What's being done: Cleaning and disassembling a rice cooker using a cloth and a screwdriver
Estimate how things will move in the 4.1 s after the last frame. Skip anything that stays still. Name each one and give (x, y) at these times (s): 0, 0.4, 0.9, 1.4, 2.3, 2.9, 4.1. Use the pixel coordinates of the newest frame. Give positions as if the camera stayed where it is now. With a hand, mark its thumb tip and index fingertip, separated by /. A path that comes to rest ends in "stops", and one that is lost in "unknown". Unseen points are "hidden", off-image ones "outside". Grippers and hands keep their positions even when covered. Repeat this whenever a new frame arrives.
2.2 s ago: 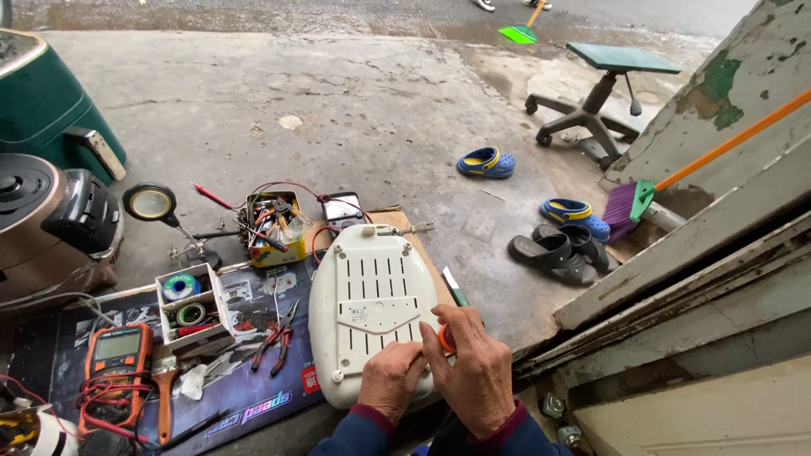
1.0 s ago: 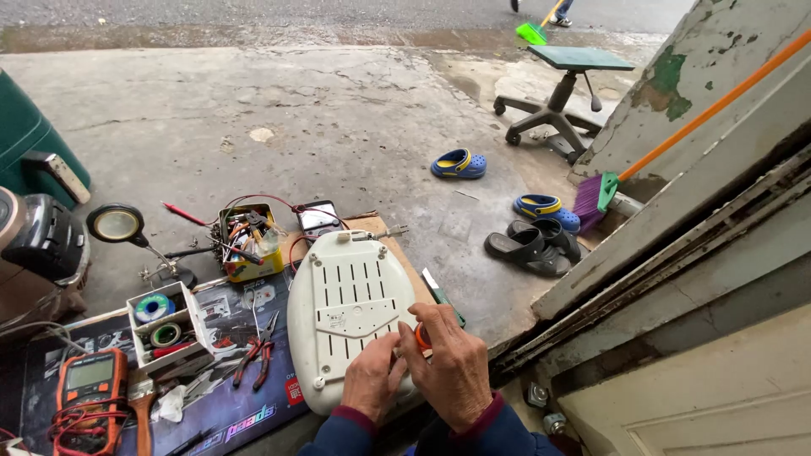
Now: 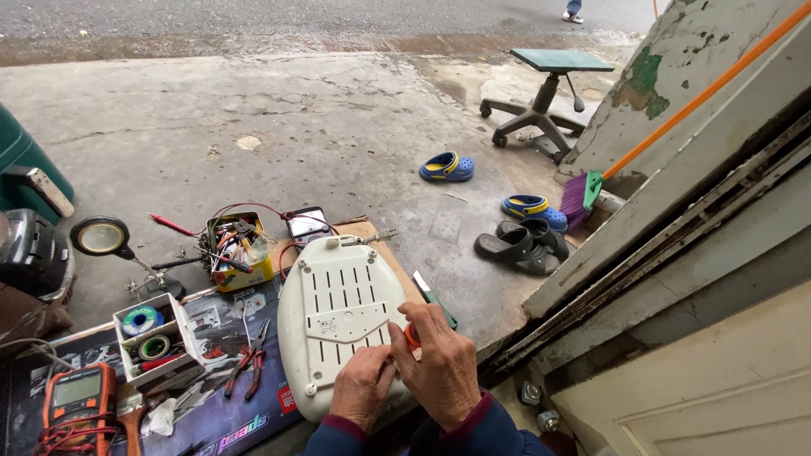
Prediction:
orange-handled screwdriver: (412, 336) (407, 343) (401, 344) (412, 337) (404, 264) (399, 248) (385, 241)
left hand: (394, 365)/(395, 354) (393, 363)/(394, 353) (394, 357)/(389, 358) (389, 361)/(385, 359) (352, 345)/(346, 342) (334, 339)/(335, 333) (336, 338)/(336, 334)
right hand: (395, 328)/(402, 310) (398, 337)/(395, 309) (404, 335)/(389, 309) (410, 332)/(405, 309) (417, 257)/(419, 241) (406, 237)/(407, 225) (375, 222)/(383, 210)

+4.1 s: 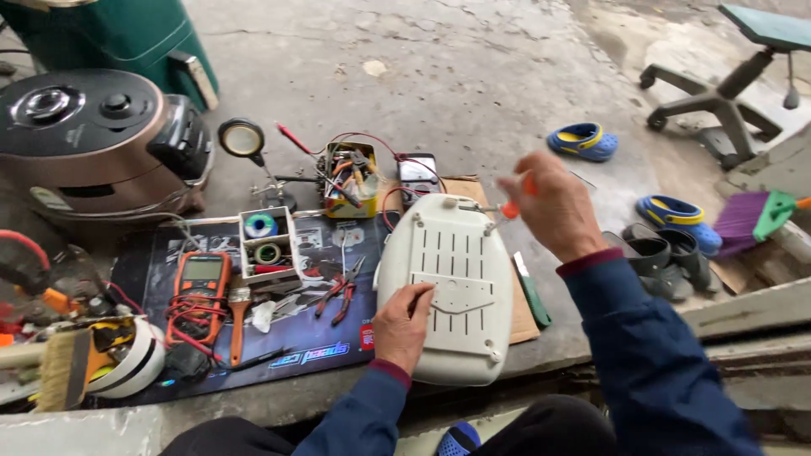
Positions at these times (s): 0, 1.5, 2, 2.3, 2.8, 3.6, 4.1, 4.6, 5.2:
orange-handled screwdriver: (512, 208) (512, 191) (522, 193) (530, 184) (529, 197) (523, 206) (525, 204) (502, 186) (524, 174)
left hand: (432, 292)/(433, 288) (330, 238)/(327, 239) (417, 205)/(418, 199) (477, 229)/(482, 220) (429, 205)/(429, 195) (400, 215)/(403, 213) (400, 200)/(407, 201) (491, 225)/(491, 224) (492, 224)/(495, 218)
right hand: (508, 185)/(519, 174) (529, 173)/(525, 158) (530, 170)/(534, 163) (532, 181)/(527, 159) (537, 171)/(542, 157) (544, 181)/(548, 172) (552, 165)/(550, 163) (511, 164)/(504, 157) (511, 168)/(518, 153)

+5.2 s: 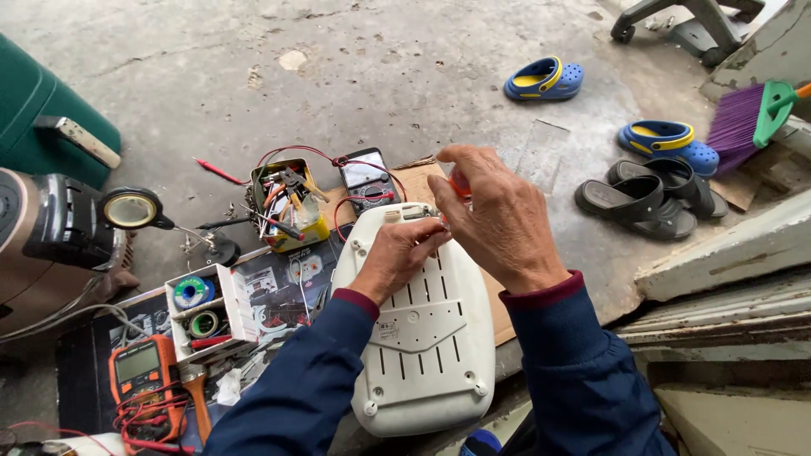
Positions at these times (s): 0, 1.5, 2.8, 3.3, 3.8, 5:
orange-handled screwdriver: (459, 185) (456, 191) (492, 195) (507, 196) (496, 208) (371, 223)
left hand: (447, 239)/(451, 228) (450, 237)/(437, 237) (430, 230)/(432, 233) (437, 233)/(427, 232) (331, 227)/(331, 229) (333, 238)/(337, 244)
right hand: (440, 182)/(444, 159) (433, 190)/(440, 156) (514, 167)/(514, 145) (526, 168)/(528, 146) (524, 193)/(528, 170) (393, 194)/(395, 173)

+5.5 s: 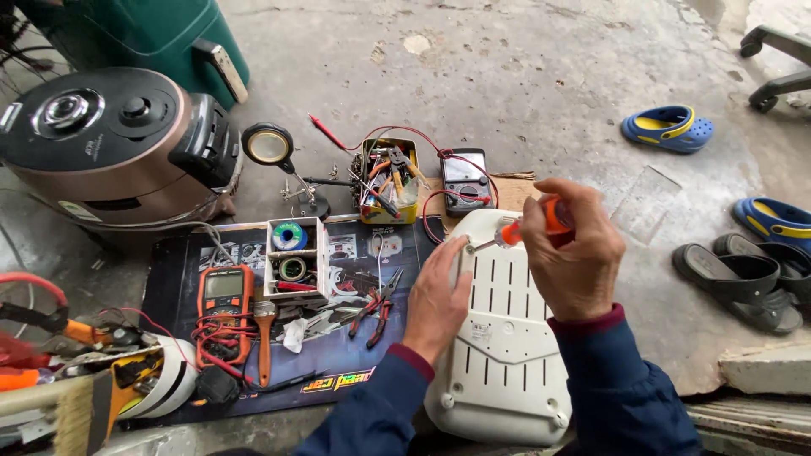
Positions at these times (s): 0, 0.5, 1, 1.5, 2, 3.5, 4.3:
orange-handled screwdriver: (516, 232) (519, 239) (507, 246) (491, 243) (500, 239) (475, 248) (471, 232)
left hand: (468, 272)/(465, 241) (468, 284)/(473, 238) (465, 280)/(471, 239) (464, 283)/(472, 242) (464, 283)/(473, 247) (469, 283)/(469, 228) (485, 238)/(482, 226)
right hand: (534, 199)/(542, 183) (519, 211)/(532, 196) (507, 217)/(524, 208) (481, 216)/(497, 204) (497, 204)/(515, 198) (486, 248)/(478, 234) (472, 215)/(472, 207)

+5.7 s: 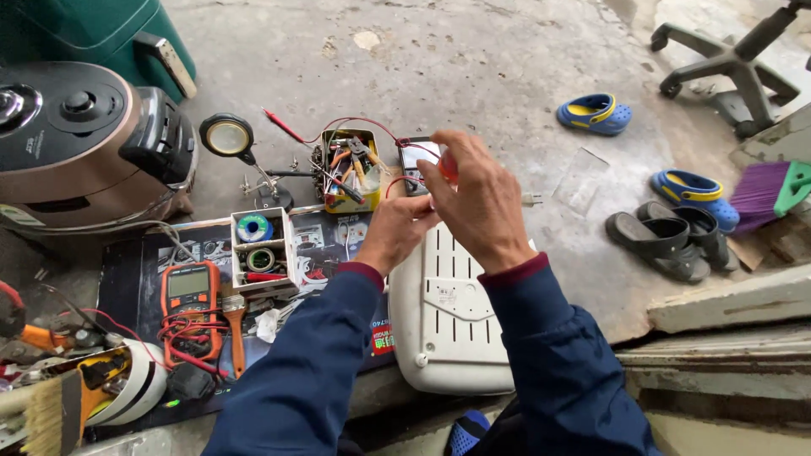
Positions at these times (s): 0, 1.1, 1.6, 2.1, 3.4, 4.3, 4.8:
orange-handled screwdriver: (446, 171) (452, 167) (454, 170) (461, 172) (462, 185) (558, 188) (564, 192)
left hand: (440, 220)/(435, 223) (446, 216)/(434, 215) (445, 216)/(435, 215) (441, 217)/(432, 221) (429, 223)/(424, 221) (375, 203)/(373, 206) (398, 214)/(400, 219)
right hand: (422, 169)/(433, 142) (428, 159)/(441, 134) (428, 162)/(442, 138) (433, 163)/(446, 139) (458, 177)/(457, 160) (601, 183)/(604, 170) (613, 185)/(619, 176)

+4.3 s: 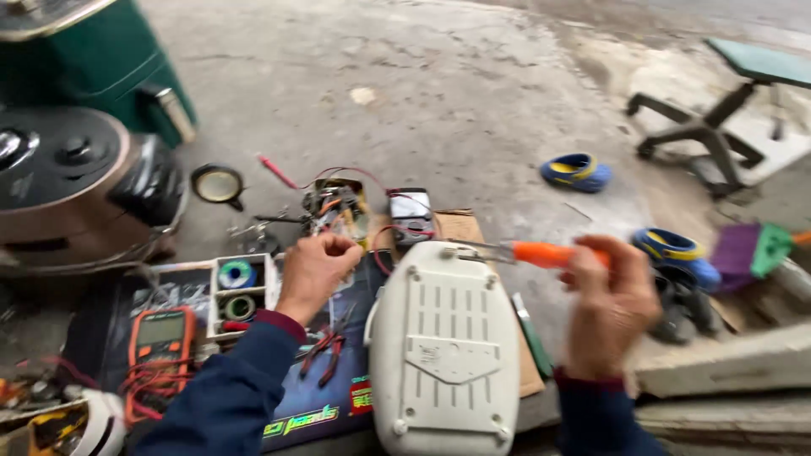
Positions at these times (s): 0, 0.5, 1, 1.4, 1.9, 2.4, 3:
orange-handled screwdriver: (539, 255) (546, 255) (518, 239) (446, 371) (445, 401) (446, 396) (431, 416)
left hand: (357, 255)/(355, 257) (382, 261)/(384, 266) (381, 250)/(389, 251) (326, 291)/(338, 308) (415, 439)/(392, 395) (402, 420)/(394, 403) (402, 418)/(397, 403)
right hand: (580, 253)/(583, 240) (593, 253)/(599, 244) (555, 234)/(568, 213) (467, 350)/(485, 323) (456, 385)/(469, 365) (464, 379)/(479, 360) (415, 418)/(432, 387)

